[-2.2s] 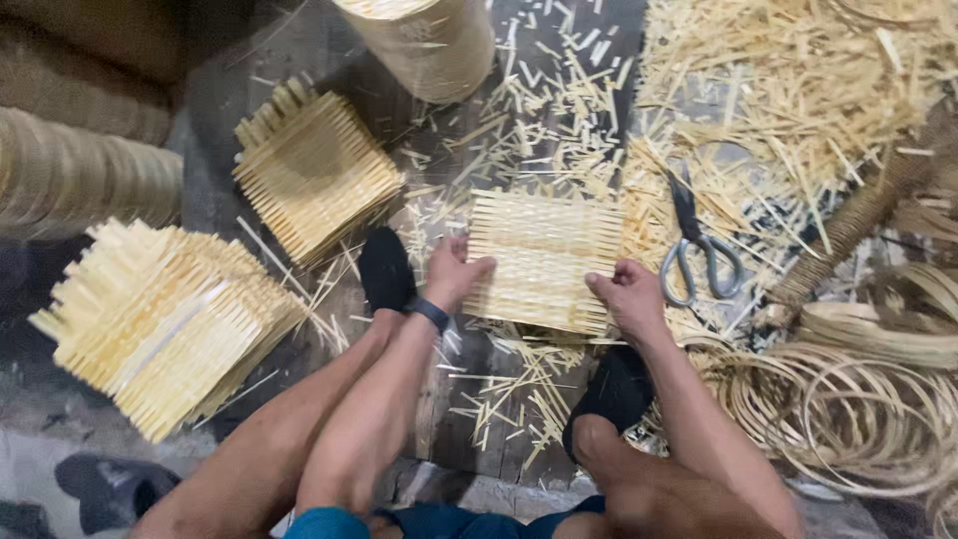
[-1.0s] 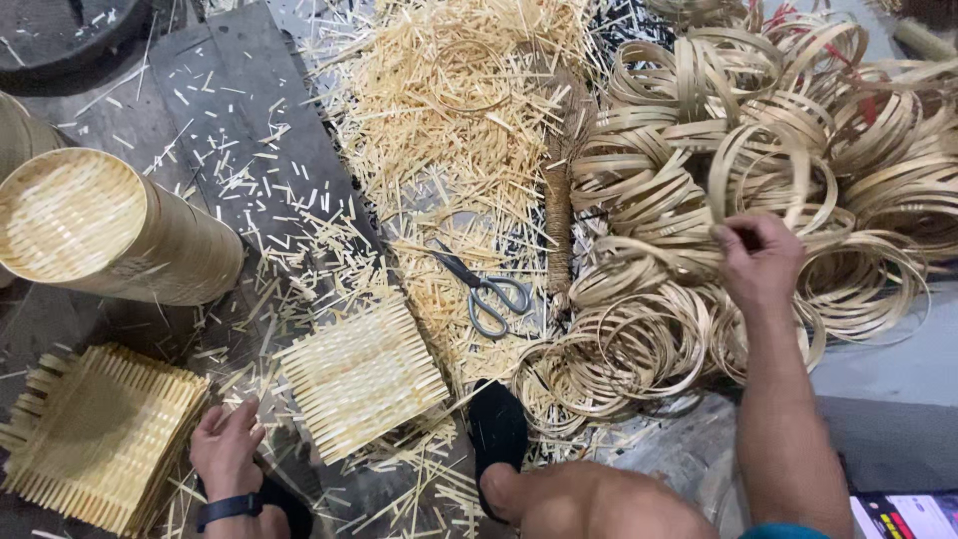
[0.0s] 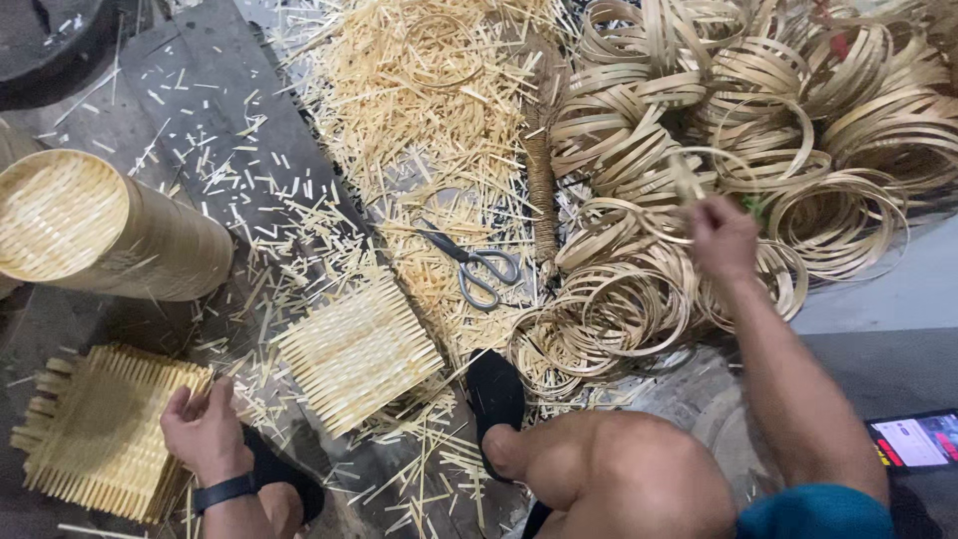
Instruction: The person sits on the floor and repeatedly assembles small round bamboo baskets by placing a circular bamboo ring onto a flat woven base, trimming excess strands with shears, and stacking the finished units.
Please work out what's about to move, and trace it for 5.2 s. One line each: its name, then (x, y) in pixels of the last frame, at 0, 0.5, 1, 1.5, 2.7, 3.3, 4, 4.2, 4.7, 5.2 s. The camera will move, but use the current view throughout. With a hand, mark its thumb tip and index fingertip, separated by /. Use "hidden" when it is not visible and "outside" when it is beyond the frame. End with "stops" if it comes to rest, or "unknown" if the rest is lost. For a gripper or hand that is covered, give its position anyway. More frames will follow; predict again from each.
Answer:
thin bamboo ring: (733, 162) (741, 150) (629, 176) (441, 262) (387, 374) (343, 357) (345, 354) (349, 360) (352, 360) (362, 361)
thin bamboo ring: (744, 154) (745, 143) (644, 163) (643, 180) (635, 230) stops
left hand: (226, 379)/(186, 386) (284, 336)/(249, 325) (487, 311)/(467, 288) (429, 285)/(440, 275) (297, 311)/(334, 345) (266, 327)/(267, 354) (300, 380)/(295, 377) (303, 382)/(299, 379) (305, 385)/(299, 382) (316, 382)/(309, 380)
right hand: (691, 209)/(689, 214) (740, 135)/(735, 147) (691, 132)/(671, 151) (686, 164)/(669, 175) (315, 351)/(315, 324) (351, 282)/(385, 296) (377, 323)/(383, 316) (379, 326)/(384, 318) (382, 330)/(387, 321) (399, 331)/(402, 322)

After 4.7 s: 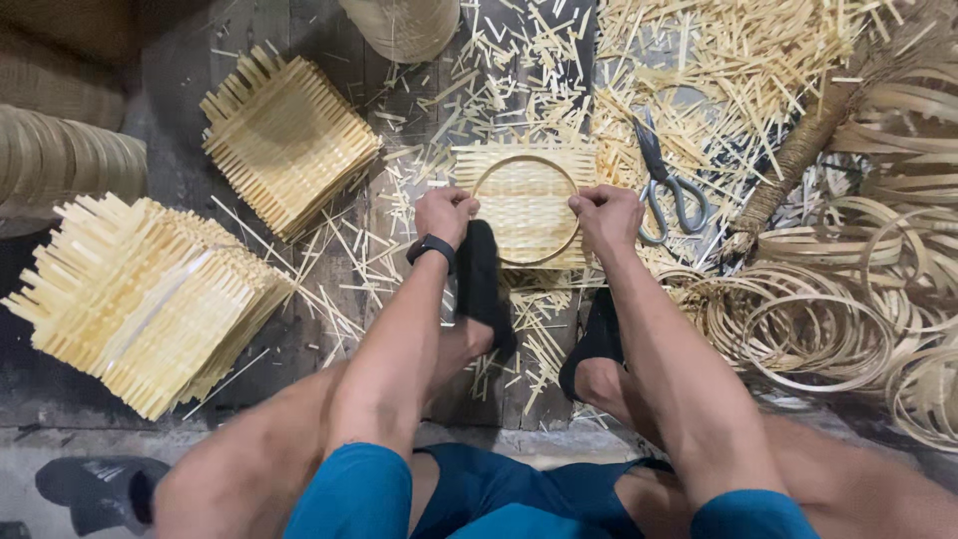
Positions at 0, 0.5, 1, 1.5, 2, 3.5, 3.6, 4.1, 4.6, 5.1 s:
woven bamboo mat: (525, 207) (525, 207) (560, 204) (561, 193) (559, 218) (552, 201) (552, 203) (567, 163) (545, 192) (551, 182)
thin bamboo ring: (525, 210) (528, 215) (547, 217) (547, 208) (547, 216) (541, 213) (542, 215) (558, 166) (533, 202) (540, 197)
metal shears: (660, 178) (660, 178) (660, 178) (660, 178) (660, 178) (660, 178) (660, 178) (660, 178) (655, 179) (657, 223)
round wooden mold with block handle: hidden hidden hidden hidden hidden hidden hidden (553, 176) (533, 200) (541, 198)
left hand: (472, 205)/(466, 199) (478, 208)/(471, 202) (545, 162)/(546, 152) (543, 152)/(544, 146) (535, 155)/(536, 155) (532, 167)/(526, 163) (532, 169)/(527, 164) (528, 197)/(539, 163) (560, 233)/(498, 179) (551, 232)/(537, 163)
right hand: (573, 200)/(581, 194) (580, 209)/(586, 203) (528, 256)/(529, 276) (534, 255)/(534, 272) (557, 170)/(567, 145) (509, 281)/(492, 211) (508, 266)/(493, 212) (710, 211)/(712, 191) (650, 229)/(678, 204) (640, 231)/(662, 236)

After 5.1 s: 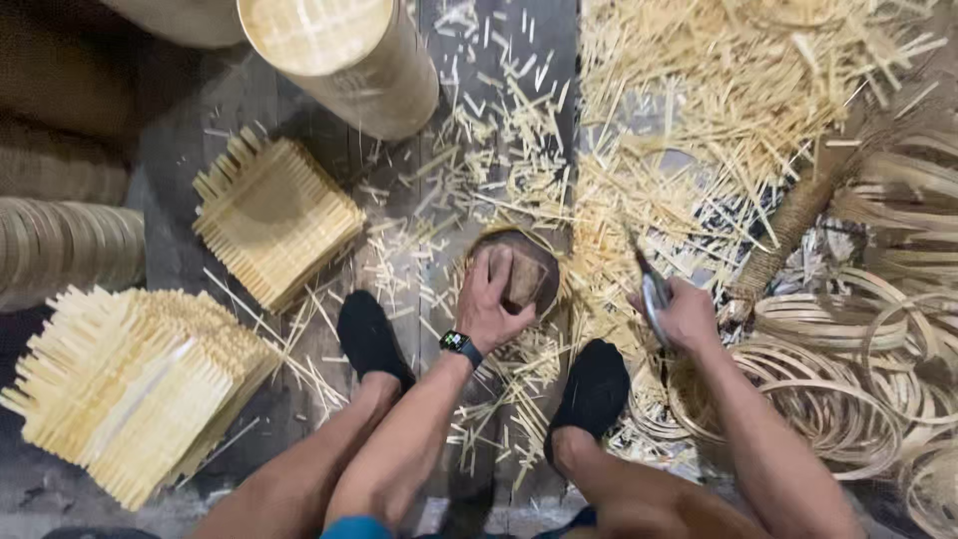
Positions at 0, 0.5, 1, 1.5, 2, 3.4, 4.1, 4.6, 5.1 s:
woven bamboo mat: (516, 266) (517, 273) (520, 275) (528, 277) (525, 275) (525, 270) (524, 278) (531, 282) (540, 294)
thin bamboo ring: (515, 271) (514, 276) (517, 278) (527, 280) (524, 278) (522, 274) (524, 279) (531, 282) (540, 294)
metal shears: (653, 287) (595, 266) (611, 265) (599, 257) (600, 259) (605, 254) (622, 252) (670, 228) (670, 228)
round wooden mold with block handle: (516, 273) (515, 276) (518, 278) (529, 282) (525, 279) (524, 275) (524, 279) (530, 282) (540, 295)
left hand: (530, 305)/(508, 239) (526, 310)/(501, 246) (543, 309)/(500, 243) (525, 313)/(529, 248) (536, 318)/(539, 257) (521, 306)/(527, 242) (499, 306)/(550, 272) (505, 247)/(499, 244) (513, 257)/(507, 248)
right hand: (635, 294)/(661, 298) (606, 281)/(632, 271) (615, 279)/(643, 269) (617, 271)/(641, 268) (618, 267)/(642, 260) (607, 274)/(642, 260) (635, 270)/(655, 268) (590, 273)/(597, 263) (573, 265)/(576, 264)

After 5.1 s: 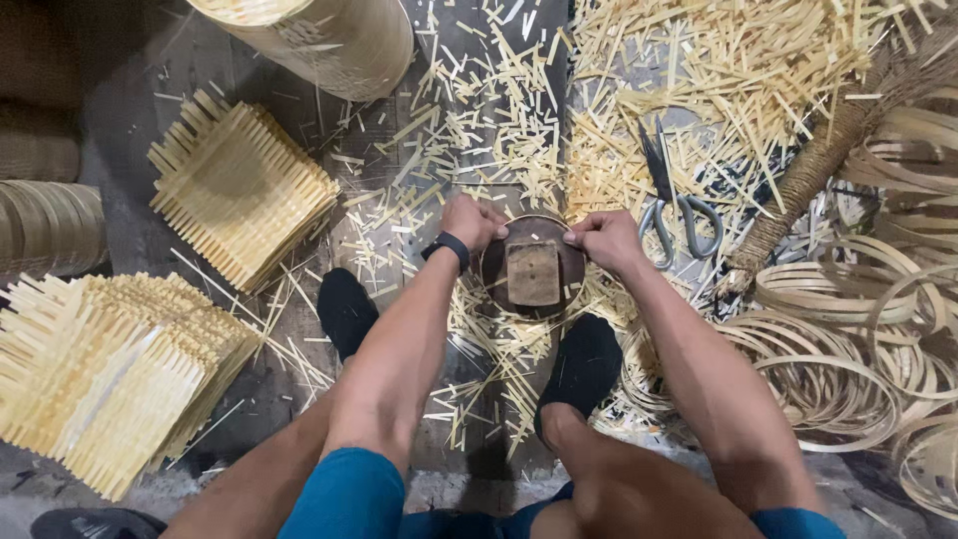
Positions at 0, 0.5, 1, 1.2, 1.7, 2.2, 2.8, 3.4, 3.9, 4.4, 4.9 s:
woven bamboo mat: (533, 266) (540, 267) (532, 265) (532, 264) (488, 253) (508, 236) outside outside stops
thin bamboo ring: (533, 266) (540, 267) (532, 265) (536, 262) (488, 253) (508, 237) outside outside stops
round wooden mold with block handle: (533, 268) (541, 264) (536, 259) (554, 267) (612, 275) (620, 278) (626, 266) (592, 255) (508, 241) stops
left hand: (504, 229)/(498, 220) (503, 283)/(501, 289) (497, 280)/(498, 270) (519, 291)/(511, 264) (435, 245)/(444, 239) (482, 286)/(499, 271) outside (294, 35)/outside (451, 221)/(437, 202) (268, 217)/(256, 204) (310, 226)/(307, 217)
right hand: (567, 236)/(571, 234) (586, 277)/(585, 280) (585, 267)/(596, 254) (551, 285)/(581, 251) (634, 280)/(634, 237) (638, 276)/(645, 246) (645, 261)/(651, 236) (608, 257)/(618, 220) (539, 249)/(539, 244) (588, 259)/(576, 268) (575, 259)/(564, 265)

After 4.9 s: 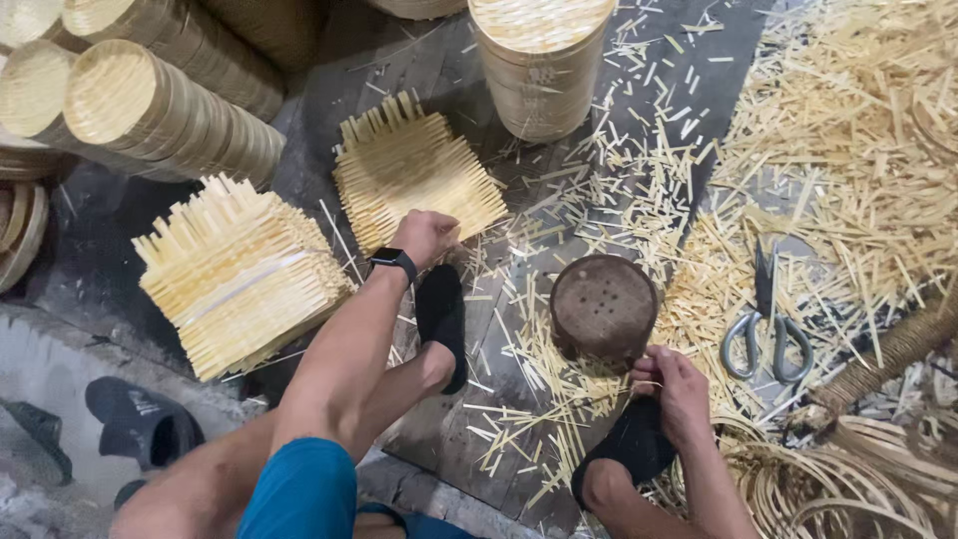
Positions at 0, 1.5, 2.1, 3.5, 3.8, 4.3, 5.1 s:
thin bamboo ring: hidden hidden hidden (856, 527) (725, 488) (661, 343) (636, 317)
woven bamboo mat: (422, 187) (611, 309) (603, 306) (636, 313) stops
woven bamboo mat: (407, 168) (457, 200) stops
left hand: (456, 229)/(456, 221) (564, 294)/(558, 282) (569, 346)/(565, 346) (789, 388)/(786, 392) (690, 268)/(673, 357) (585, 238)/(601, 268) (585, 269)/(584, 270)
right hand: (664, 350)/(648, 352) (660, 337)/(670, 326) (657, 335)/(668, 325) (839, 441)/(853, 419) (700, 378)/(695, 368) (810, 317)/(752, 325) (692, 326)/(701, 327)

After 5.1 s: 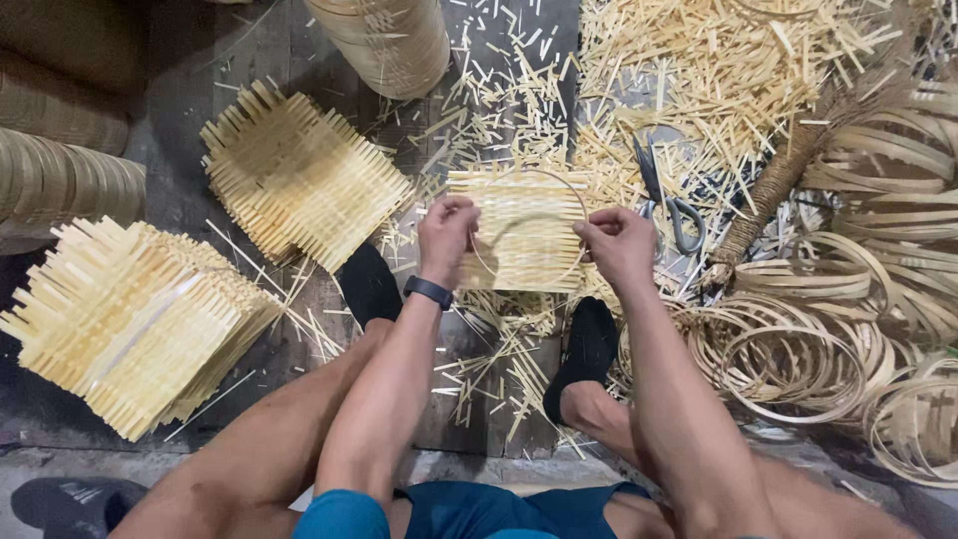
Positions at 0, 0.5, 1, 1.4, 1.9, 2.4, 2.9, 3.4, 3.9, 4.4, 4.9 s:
thin bamboo ring: (527, 231) (518, 232) (523, 230) (521, 232) (532, 230) (528, 223) (525, 230) (521, 235) (506, 229) (513, 229) (537, 184)
woven bamboo mat: (519, 231) (519, 231) (519, 231) (519, 231) (526, 214) (523, 194) (524, 205) (515, 219) (490, 211) (502, 222) (548, 184)
left hand: (469, 204)/(470, 206) (471, 226)/(465, 220) (474, 231)/(465, 222) (474, 237)/(466, 228) (523, 187)/(519, 176) (521, 174)/(521, 174) (525, 177)/(518, 183) (527, 180)/(513, 188) (476, 191)/(480, 196) (482, 194)/(475, 209) (548, 208)/(561, 191)
right hand: (579, 224)/(588, 222) (568, 225)/(574, 219) (568, 223)/(575, 216) (567, 223)/(576, 217) (516, 273)/(516, 294) (534, 242)/(539, 257) (541, 178)/(543, 192) (550, 178)/(553, 203) (479, 175)/(510, 182) (487, 174)/(510, 171) (717, 253)/(728, 250)

